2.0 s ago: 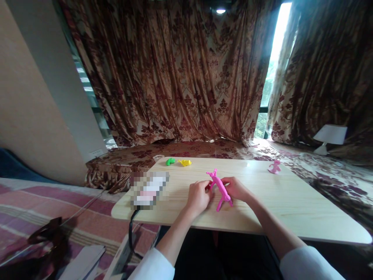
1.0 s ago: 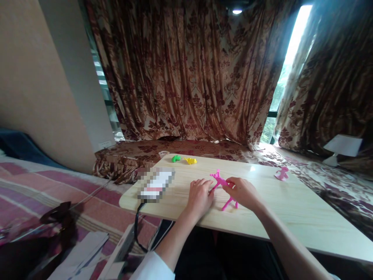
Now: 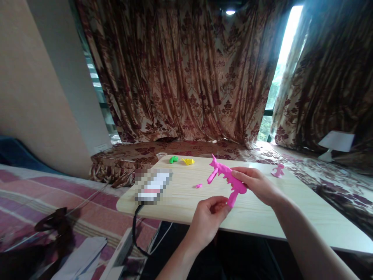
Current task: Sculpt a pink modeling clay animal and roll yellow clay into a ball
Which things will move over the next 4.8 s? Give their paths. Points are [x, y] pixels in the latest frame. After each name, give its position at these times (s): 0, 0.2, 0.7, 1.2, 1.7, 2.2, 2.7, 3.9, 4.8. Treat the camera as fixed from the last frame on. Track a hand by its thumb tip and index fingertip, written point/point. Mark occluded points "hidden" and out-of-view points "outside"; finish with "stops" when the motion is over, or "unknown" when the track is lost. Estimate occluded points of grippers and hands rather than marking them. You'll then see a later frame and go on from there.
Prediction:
pink four-legged clay animal: [228, 177] [229, 177] [229, 178] [228, 179] [223, 175] [220, 183] [218, 181] [219, 184] [225, 183]
left hand: [232, 206]/[232, 203] [232, 206]/[233, 203] [234, 211]/[231, 197] [229, 199]/[236, 209] [206, 188]/[207, 182] [209, 189]/[211, 191] [213, 192]/[211, 194] [209, 187]/[212, 183] [223, 183]/[226, 183]
right hand: [233, 172]/[226, 175] [233, 174]/[226, 176] [234, 175]/[226, 177] [235, 178]/[225, 176] [229, 174]/[222, 174] [225, 181]/[219, 181] [223, 180]/[218, 181] [227, 192]/[225, 193] [231, 195]/[232, 198]

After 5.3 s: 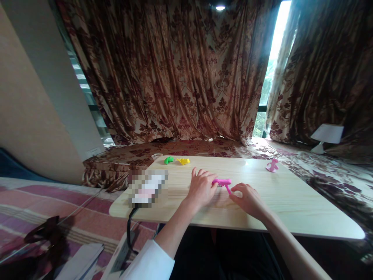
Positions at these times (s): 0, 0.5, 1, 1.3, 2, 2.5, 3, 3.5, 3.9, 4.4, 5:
pink four-legged clay animal: [220, 182] [210, 184] [207, 183] [212, 180] [214, 179] [213, 179] [214, 177] [211, 178] [209, 180] [209, 180] [213, 180]
left hand: [217, 182]/[221, 179] [181, 191]/[185, 191] [195, 189]/[197, 187] [204, 189]/[204, 186] [208, 187]/[207, 181] [207, 183]/[209, 184] [204, 186]/[206, 183] [187, 194]/[190, 189] [188, 194]/[190, 191] [187, 194]/[190, 191] [190, 187]/[190, 185]
right hand: [231, 194]/[231, 193] [240, 201]/[238, 200] [212, 184]/[206, 181] [215, 182]/[210, 178] [216, 180]/[211, 175] [214, 181]/[209, 176] [215, 179]/[211, 175] [213, 180]/[208, 176] [212, 182]/[207, 178] [212, 180]/[208, 176] [237, 175]/[234, 173]

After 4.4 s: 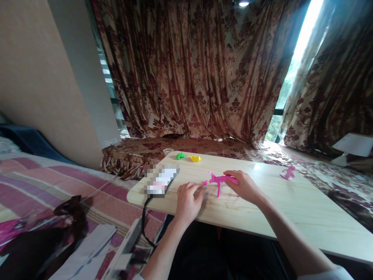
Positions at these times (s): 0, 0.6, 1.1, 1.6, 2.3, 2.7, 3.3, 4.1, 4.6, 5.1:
pink four-legged clay animal: [223, 180] [227, 180] [227, 180] [227, 180] [227, 180] [227, 180] [237, 173] [236, 176] [291, 177] [308, 192]
small pink clay piece: [205, 183] [206, 183] [206, 192] [231, 212] [236, 213] [234, 206] stops
left hand: [202, 191]/[205, 188] [204, 183]/[203, 182] [209, 194]/[209, 194] [237, 216]/[241, 210] [233, 215]/[236, 209] [216, 202]/[218, 200] [225, 183]/[225, 178] [233, 186]/[232, 180] [223, 194]/[222, 189] [227, 199]/[222, 194]
right hand: [227, 179]/[224, 175] [257, 177]/[252, 175] [252, 209]/[246, 201] [244, 213]/[241, 213] [246, 210]/[243, 208] [246, 191]/[240, 184] [249, 177]/[240, 169] [248, 181]/[236, 172] [301, 179]/[290, 178] [318, 193]/[315, 194]

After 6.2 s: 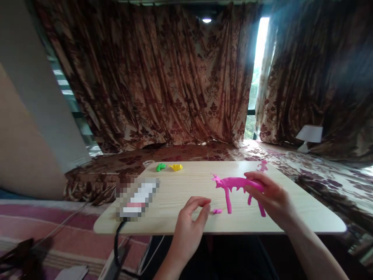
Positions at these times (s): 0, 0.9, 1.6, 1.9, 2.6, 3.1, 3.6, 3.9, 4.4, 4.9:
pink four-legged clay animal: [237, 184] [227, 205] [222, 211] [223, 213] [224, 208] [227, 203] [226, 204] [228, 202] [226, 173] [223, 175]
left hand: [209, 204]/[213, 202] [206, 208]/[213, 226] [207, 217]/[213, 226] [209, 218]/[213, 229] [206, 216]/[209, 213] [209, 213]/[207, 209] [209, 211]/[211, 213] [209, 211]/[210, 210] [193, 207]/[196, 205] [193, 211]/[197, 210]
right hand: [248, 185]/[246, 176] [243, 204]/[242, 189] [239, 211]/[236, 199] [239, 212]/[237, 200] [241, 209]/[238, 197] [239, 206]/[236, 195] [240, 206]/[236, 195] [241, 205]/[237, 195] [231, 174]/[230, 170] [229, 176]/[228, 171]

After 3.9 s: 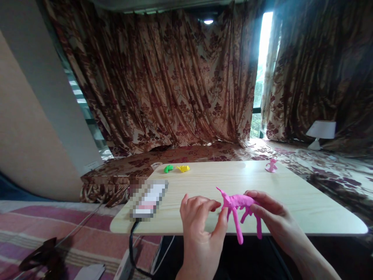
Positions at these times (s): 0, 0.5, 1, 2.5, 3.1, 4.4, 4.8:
pink four-legged clay animal: [239, 202] [234, 174] [231, 175] [227, 177] [228, 177] [227, 178] [230, 177]
left hand: [220, 211]/[221, 210] [203, 208]/[206, 205] [203, 211]/[207, 211] [214, 195]/[214, 194] [218, 192]/[220, 192] [210, 196]/[211, 195] [226, 177]/[229, 171]
right hand: [252, 205]/[247, 195] [239, 174]/[238, 170] [237, 176]/[236, 172] [234, 180]/[232, 175] stops

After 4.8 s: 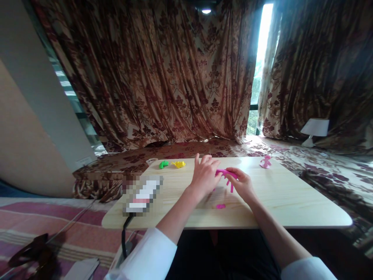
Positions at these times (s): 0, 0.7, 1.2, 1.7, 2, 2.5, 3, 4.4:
pink four-legged clay animal: [224, 173] [223, 171] [221, 170] [219, 173] [219, 175] [220, 175] [216, 177] [216, 177]
left hand: [220, 174]/[223, 168] [219, 171]/[222, 171] [217, 171]/[219, 170] [216, 172]/[214, 174] [218, 176]/[216, 176] [221, 176]/[217, 178] [209, 169]/[206, 168] [209, 186]/[207, 183]
right hand: [226, 174]/[226, 171] [227, 179]/[223, 178] [231, 175]/[226, 173] [225, 181]/[225, 181] [228, 184]/[227, 183] [230, 181]/[226, 179] [215, 189]/[216, 190] [218, 188]/[217, 193]

